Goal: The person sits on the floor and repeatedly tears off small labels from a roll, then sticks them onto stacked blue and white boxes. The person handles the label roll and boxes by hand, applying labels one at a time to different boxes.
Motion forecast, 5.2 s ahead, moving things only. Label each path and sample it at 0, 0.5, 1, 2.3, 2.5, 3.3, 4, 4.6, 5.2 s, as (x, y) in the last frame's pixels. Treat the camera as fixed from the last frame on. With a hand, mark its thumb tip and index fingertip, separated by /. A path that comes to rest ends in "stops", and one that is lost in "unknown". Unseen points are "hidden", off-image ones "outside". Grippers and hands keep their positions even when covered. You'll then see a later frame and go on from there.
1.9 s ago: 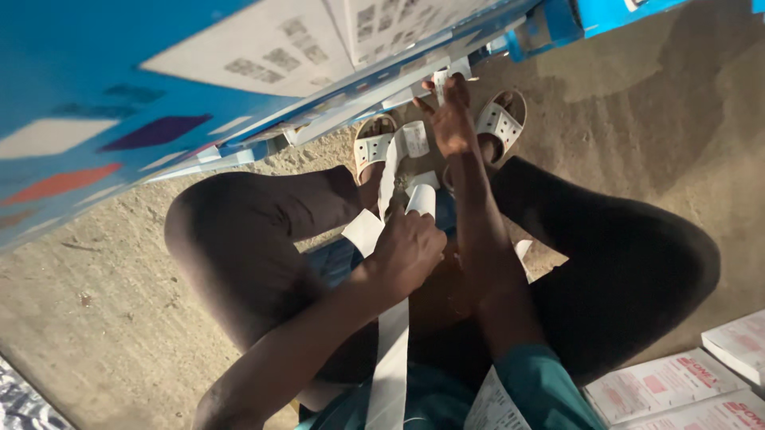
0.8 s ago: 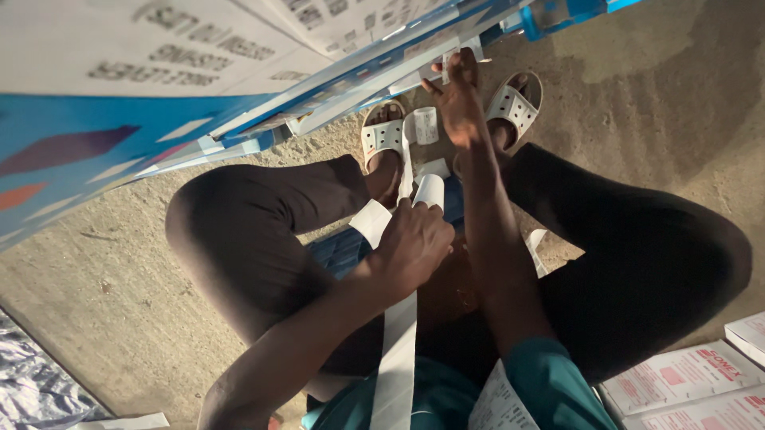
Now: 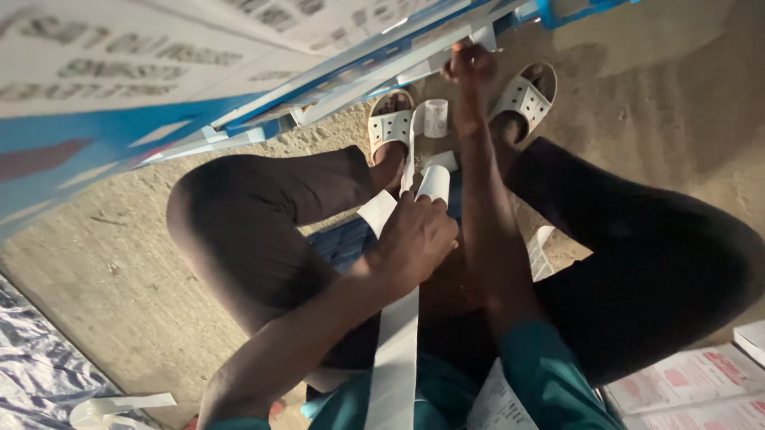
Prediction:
white label backing strip: (433, 185) (481, 148) (494, 147) (484, 118) (493, 130) (431, 115) (450, 112) (398, 150) (420, 209)
small printed white label: hidden hidden hidden (543, 128) (559, 119) (582, 122) (464, 178) (536, 99) (454, 109)
left hand: (453, 246)/(436, 237) (463, 194)/(490, 171) (482, 177)/(476, 113) (503, 192)/(462, 88) (501, 199)/(467, 107) (418, 138)/(425, 124) (454, 175)/(454, 159) (418, 189)/(400, 177) (443, 279)/(436, 252)
right hand: (456, 49)/(456, 59) (478, 62)/(487, 65) (535, 176)/(538, 164) (508, 187)/(494, 171) (526, 184)/(507, 172) (579, 157)/(580, 158) (511, 191)/(504, 159) (551, 102)/(548, 93) (462, 101)/(464, 99)

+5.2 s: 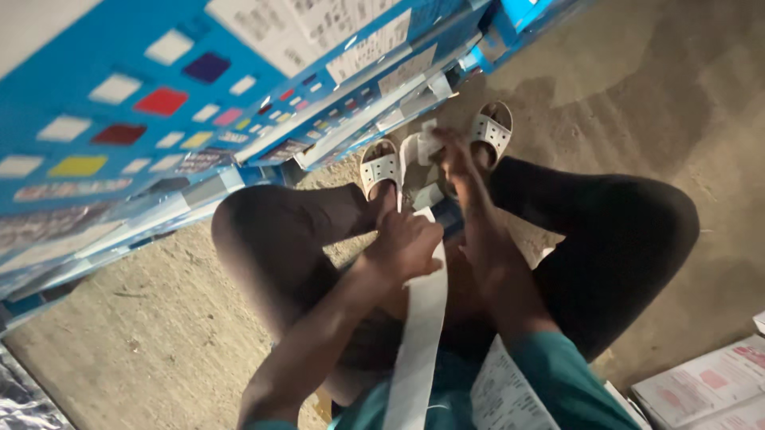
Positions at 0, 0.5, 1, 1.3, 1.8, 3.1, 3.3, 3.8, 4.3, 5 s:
white label backing strip: (409, 208) (397, 185) (396, 184) (397, 184) (396, 184) (409, 185) (451, 188) (660, 196) outside outside
small printed white label: (429, 140) (407, 129) (405, 127) (405, 127) (406, 127) hidden hidden hidden hidden hidden
left hand: (438, 264)/(428, 243) (423, 232)/(401, 224) (421, 231)/(399, 224) (421, 228)/(399, 223) (421, 228)/(397, 224) (436, 228)/(412, 222) (477, 203)/(454, 193) (662, 191)/(680, 128) outside outside
right hand: (434, 131)/(436, 131) (403, 132)/(413, 135) (405, 126)/(411, 129) (407, 124)/(412, 127) (403, 123)/(410, 126) (390, 104)/(380, 98) (410, 121)/(398, 112) (663, 215)/(645, 177) outside outside

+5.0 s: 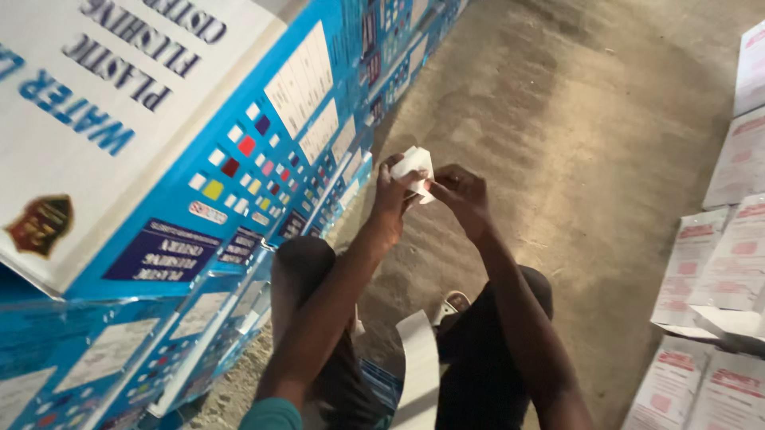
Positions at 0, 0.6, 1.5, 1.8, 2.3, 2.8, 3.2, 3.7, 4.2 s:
white label backing strip: (414, 171) (407, 159) (410, 165) (405, 164) (416, 182) (396, 176) (415, 207) (403, 222) (408, 280)
small printed white label: hidden hidden hidden (436, 175) (431, 172) (417, 189) (426, 194) (451, 170) (447, 167)
left hand: (422, 177)/(402, 159) (430, 182)/(408, 156) (417, 173)/(392, 155) (400, 170)/(379, 154) (425, 181)/(423, 174) (415, 185)/(403, 176) (425, 207)/(422, 189) (416, 210)/(416, 187) (452, 289)/(442, 276)
right hand: (428, 187)/(431, 180) (434, 191)/(431, 184) (434, 184)/(428, 180) (444, 175)/(439, 175) (441, 175)/(450, 165) (424, 193)/(422, 167) (433, 191)/(431, 187) (459, 170)/(450, 168) (459, 173)/(450, 166)

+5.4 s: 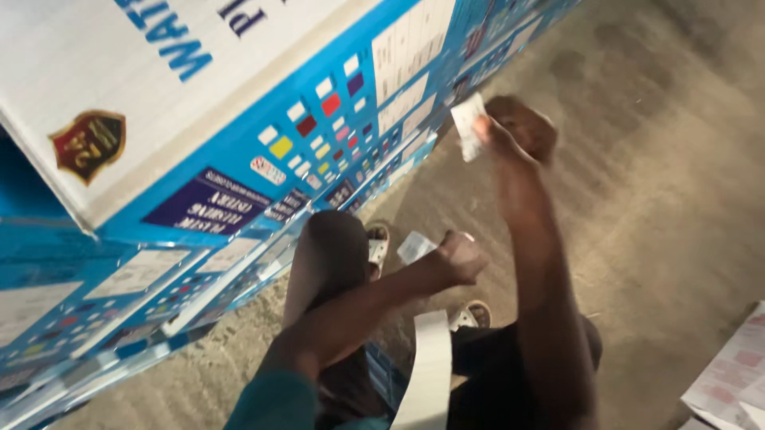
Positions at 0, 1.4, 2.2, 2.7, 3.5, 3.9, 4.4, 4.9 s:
white label backing strip: (421, 248) (420, 246) (421, 242) (464, 182) (495, 171) (498, 168) (495, 168) (488, 168)
small printed white label: (470, 125) (412, 53) hidden hidden hidden hidden hidden hidden
left hand: (472, 273)/(476, 262) (491, 248)/(489, 244) (482, 247)/(481, 237) (465, 157)/(473, 139) (497, 182)/(482, 143) (493, 189)/(488, 154) (496, 188)/(484, 151) (490, 185)/(473, 150)
right hand: (482, 124)/(479, 126) (416, 19)/(417, 30) (479, 126)/(494, 137) (484, 205)/(483, 190) (507, 195)/(500, 190) (503, 197)/(498, 188) (504, 195)/(499, 184) (508, 194)/(500, 186)

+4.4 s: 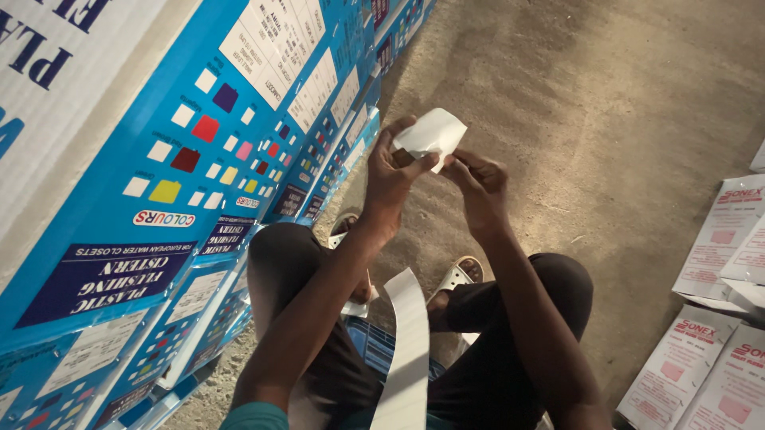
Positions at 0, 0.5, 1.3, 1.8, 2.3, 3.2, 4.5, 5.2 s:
white label backing strip: (432, 135) (425, 136) (419, 133) (409, 136) (414, 136) (407, 133) (419, 138) (390, 153)
small printed white label: hidden hidden hidden (461, 145) (433, 148) (433, 142) (460, 152) (500, 147)
left hand: (437, 157)/(415, 120) (430, 154)/(405, 122) (425, 149)/(400, 117) (403, 141)/(370, 106) (436, 150)/(440, 146) (429, 143)/(424, 142) (448, 168)/(438, 157) (402, 173)/(403, 158)
right hand: (448, 160)/(441, 149) (452, 158)/(442, 152) (457, 156)/(450, 155) (475, 150)/(467, 149) (447, 158)/(456, 149) (450, 158)/(456, 141) (488, 143)/(476, 142) (497, 145)/(494, 140)

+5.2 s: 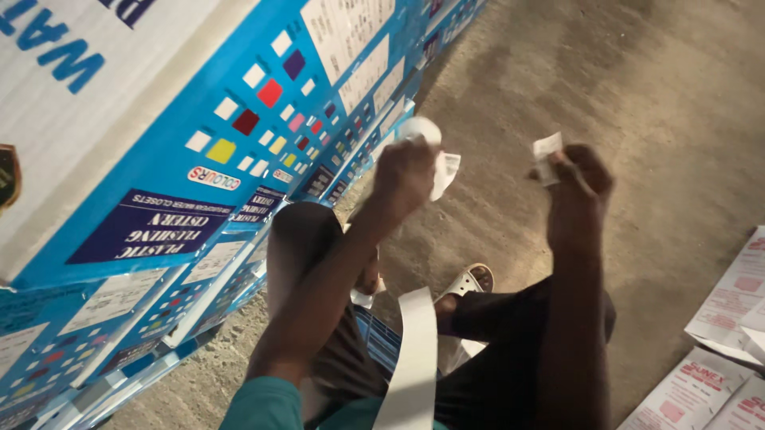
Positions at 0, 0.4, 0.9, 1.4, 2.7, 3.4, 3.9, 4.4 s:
white label backing strip: (428, 149) (431, 212) (421, 224) (418, 222) (475, 131) (460, 136) (470, 165) (471, 134)
small printed white label: (549, 159) (393, 96) (368, 86) hidden hidden hidden hidden hidden
small printed white label: hidden hidden hidden hidden hidden (477, 140) (475, 145) (491, 128)
left hand: (438, 172)/(441, 157) (476, 258)/(478, 255) (470, 261)/(472, 257) (453, 255)/(455, 251) (459, 117)/(442, 81) (478, 152)/(482, 91) (477, 152)/(488, 99) (476, 148)/(472, 91)
right hand: (547, 157)/(543, 151) (399, 89)/(394, 93) (367, 64)/(367, 73) (388, 109)/(403, 122) (489, 145)/(488, 133) (481, 150)/(486, 132) (483, 155)/(485, 144) (500, 138)/(526, 99)

